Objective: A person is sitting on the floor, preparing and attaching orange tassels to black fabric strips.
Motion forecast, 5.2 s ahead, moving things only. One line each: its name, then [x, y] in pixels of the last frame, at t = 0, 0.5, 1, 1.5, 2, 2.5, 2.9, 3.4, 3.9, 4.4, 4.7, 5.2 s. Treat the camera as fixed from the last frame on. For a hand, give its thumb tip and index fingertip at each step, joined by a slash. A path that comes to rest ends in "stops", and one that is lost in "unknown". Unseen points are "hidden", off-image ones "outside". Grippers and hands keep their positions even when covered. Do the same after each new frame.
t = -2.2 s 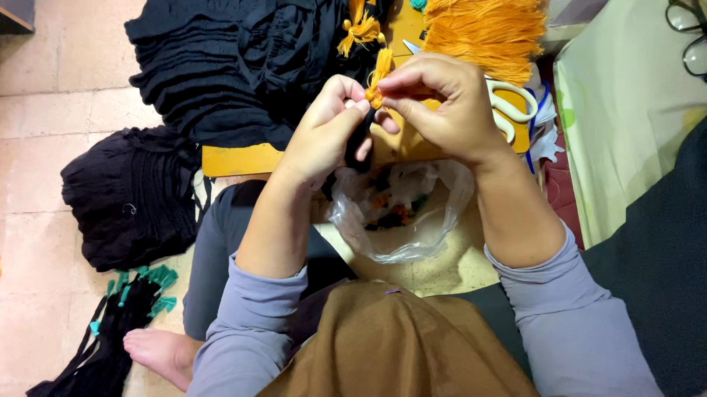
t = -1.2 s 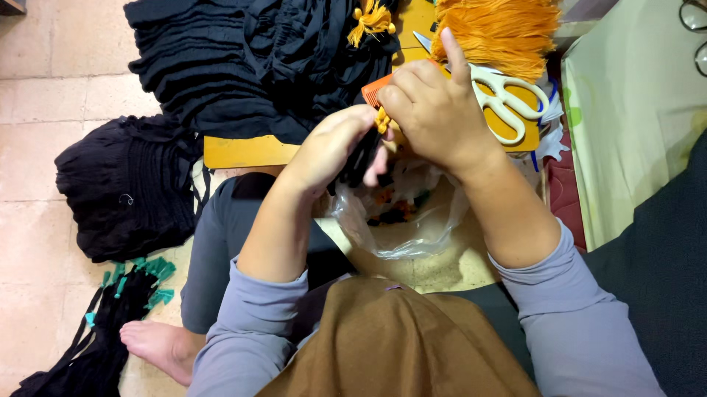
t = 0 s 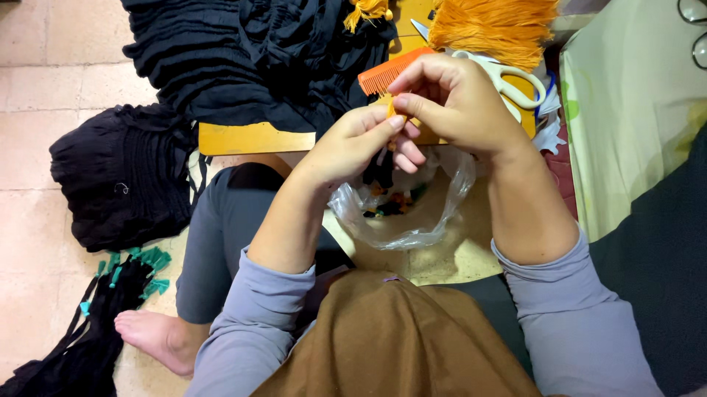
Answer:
orange tassel on black straps: [387, 108] [395, 106] [383, 79] [367, 74] [363, 69] [364, 70] [374, 75] [381, 72] [381, 74] [386, 83] [390, 84] [376, 81]
white-handled scissors: [486, 73] [486, 73] [453, 71] [457, 78] [462, 95] [448, 117] [446, 119] [455, 114] [450, 115] [449, 116] [454, 117] [466, 114]
left hand: [401, 119]/[415, 134] [403, 119]/[413, 134] [389, 88]/[401, 103] [376, 81]/[386, 99] [372, 80]/[386, 89] [369, 77]/[386, 91] [381, 89]/[397, 100] [385, 78]/[402, 90] [386, 86]/[405, 96] [391, 94]/[402, 108] [394, 94]/[406, 109] [379, 83]/[398, 96]
right hand: [394, 98]/[392, 94] [414, 81]/[406, 66] [468, 83]/[475, 80] [471, 111]/[492, 81] [496, 115]/[482, 73] [462, 157]/[440, 109] [451, 152]/[440, 110] [452, 142]/[443, 107] [447, 142]/[441, 111] [446, 144]/[438, 111] [455, 145]/[447, 113] [473, 147]/[457, 115]

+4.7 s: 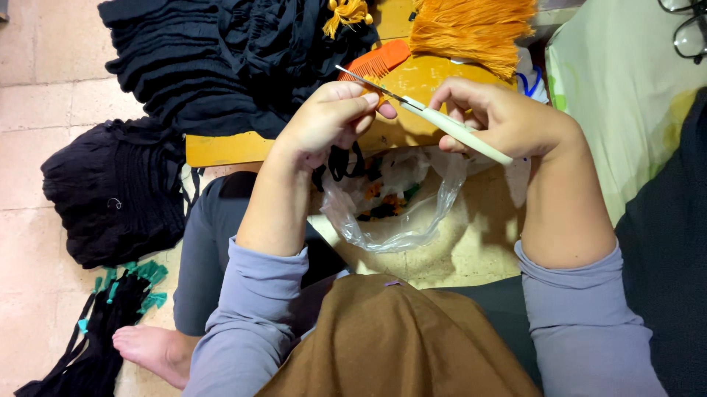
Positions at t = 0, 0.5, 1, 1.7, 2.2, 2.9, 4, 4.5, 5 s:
orange tassel on black straps: [372, 88] [358, 86] [347, 73] [349, 78] [362, 96] [328, 78] [323, 72] [322, 70] [321, 58]
white-handled scissors: [436, 118] [448, 114] [437, 114] [438, 114] [440, 121] [451, 113] [456, 82] stops
left hand: [377, 98]/[390, 112] [361, 87]/[381, 99] [361, 75]/[373, 87] [359, 82]/[376, 91] [367, 97]/[382, 120] [329, 107]/[347, 80] [301, 57]/[346, 49] [302, 57]/[343, 45] [291, 54]/[340, 27]
right hand: [441, 146]/[432, 113] [459, 146]/[442, 115] [444, 143]/[432, 118] [446, 142]/[433, 117] [447, 150]/[430, 120] [458, 143]/[446, 120] [417, 140]/[374, 115] [425, 151]/[362, 121] [342, 143]/[356, 117]

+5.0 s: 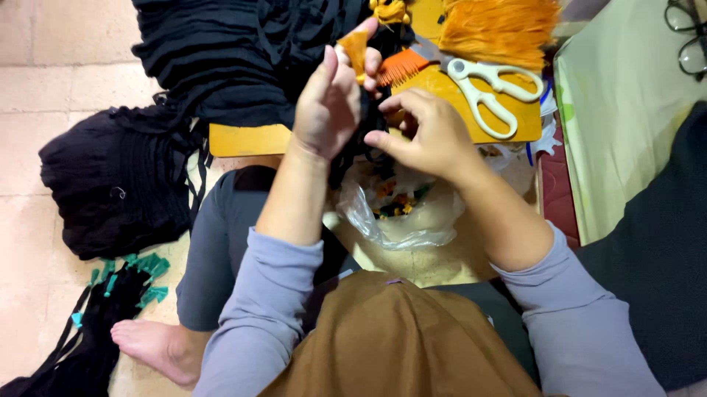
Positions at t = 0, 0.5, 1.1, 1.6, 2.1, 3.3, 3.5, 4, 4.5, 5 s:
orange tassel on black straps: [355, 54] [414, 121] [383, 14] hidden hidden hidden hidden hidden hidden hidden
pair of black fabric straps: hidden hidden hidden [367, 122] [361, 112] [394, 87] [392, 99] [370, 107] [369, 106] [383, 103]
left hand: [329, 47]/[374, 25] [374, 92]/[372, 47] [346, 112]/[369, 64] [350, 68]/[368, 48] [303, 31]/[330, 29] [360, 96]/[359, 92] [360, 98]/[361, 95] [354, 100]/[355, 102] [354, 100]/[354, 102] [361, 103]/[360, 100]
right hand: [368, 139]/[381, 113] [435, 102]/[431, 96] [464, 35]/outside [388, 121]/[376, 121] [370, 117]/[378, 122] [443, 76]/[421, 57] [436, 94]/[419, 89] [358, 137]/[387, 112] [359, 132]/[378, 113] [405, 112]/[403, 110]

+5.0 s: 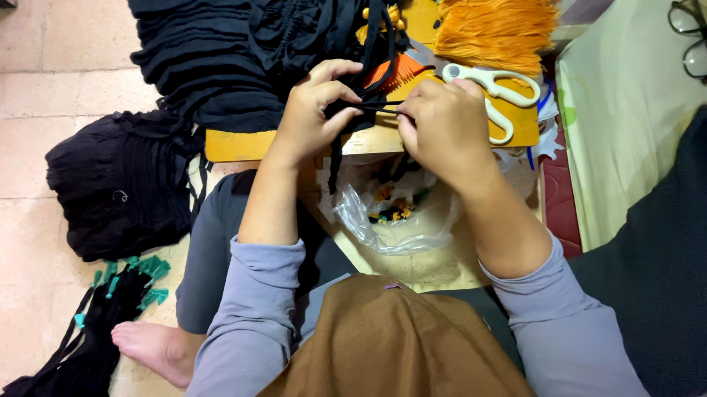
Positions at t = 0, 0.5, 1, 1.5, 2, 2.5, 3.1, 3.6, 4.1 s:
pair of black fabric straps: [380, 107] [380, 100] [384, 90] [373, 81] [375, 79] [381, 77] [386, 93] [390, 100] [392, 87]
left hand: [358, 107]/[357, 104] [334, 93]/[330, 105] [315, 75]/[313, 90] [282, 61]/[291, 76] [281, 63]/[289, 80] [286, 66]/[288, 81] [296, 70]/[295, 82] stops
right hand: [402, 115]/[401, 114] [425, 109]/[426, 110] [442, 99]/[446, 105] [450, 95]/[451, 100] [459, 92]/[477, 87] [471, 83]/[483, 81] [468, 100]/[482, 95] [471, 86]/[481, 94] [498, 88]/[500, 83]

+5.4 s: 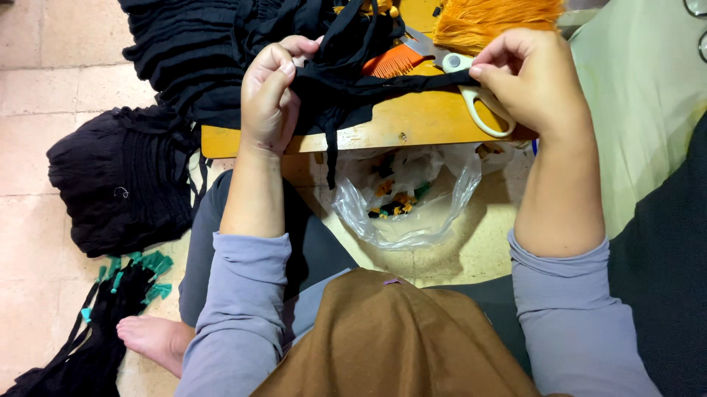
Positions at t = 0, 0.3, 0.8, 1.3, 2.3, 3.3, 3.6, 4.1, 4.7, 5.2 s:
pair of black fabric straps: [389, 85] [391, 86] [393, 76] [394, 59] [411, 75] [376, 102] [379, 105] [375, 92] [356, 59] [340, 48]
left hand: [295, 66]/[290, 77] [296, 67]/[291, 78] [294, 66]/[290, 78] [276, 76]/[279, 78] [356, 99]/[351, 92] [362, 110]/[369, 86] [364, 96]/[368, 81] [357, 84]/[368, 66] [310, 34]/[288, 15] [244, 29]/[223, 25]
right hand: [475, 69]/[477, 69] [485, 78]/[484, 71] [496, 69]/[496, 66] [521, 53]/[520, 53] [451, 74]/[452, 39] [381, 108]/[390, 111] [395, 110]/[400, 102] [388, 96]/[379, 87] [403, 80]/[404, 87] [428, 65]/[412, 51]

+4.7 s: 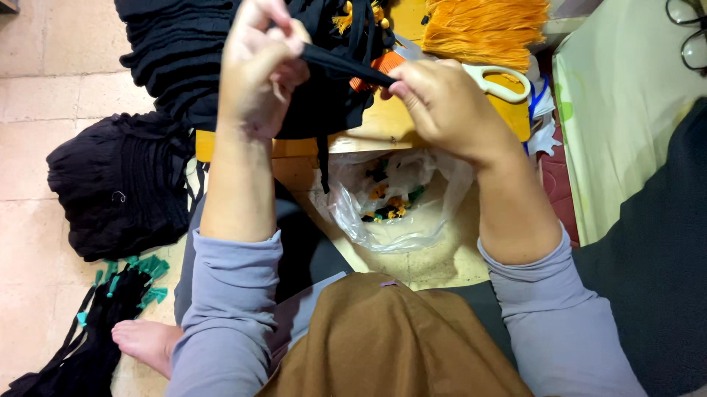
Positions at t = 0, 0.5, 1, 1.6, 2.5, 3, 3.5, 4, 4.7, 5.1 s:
pair of black fabric straps: [348, 67] [332, 56] [338, 59] [372, 103] [399, 111] [394, 101] [398, 99] [388, 104] [410, 103] [390, 61]
left hand: [302, 43]/[281, 25] [239, 39]/[218, 35] [242, 65]/[223, 65] [232, 121]/[230, 89] [397, 115]/[385, 124] [388, 109]/[382, 116] [391, 108]/[390, 120] [388, 112]/[383, 117] [388, 151]/[373, 144] [275, 81]/[269, 87]
right hand: [394, 87]/[395, 94] [418, 72]/[402, 59] [431, 56]/[436, 44] [405, 89]/[409, 91] [405, 107]/[411, 104] [397, 101]/[395, 83] [405, 92]/[406, 88] [395, 100]/[400, 87] [452, 50]/[458, 43] [512, 20]/[525, 17]

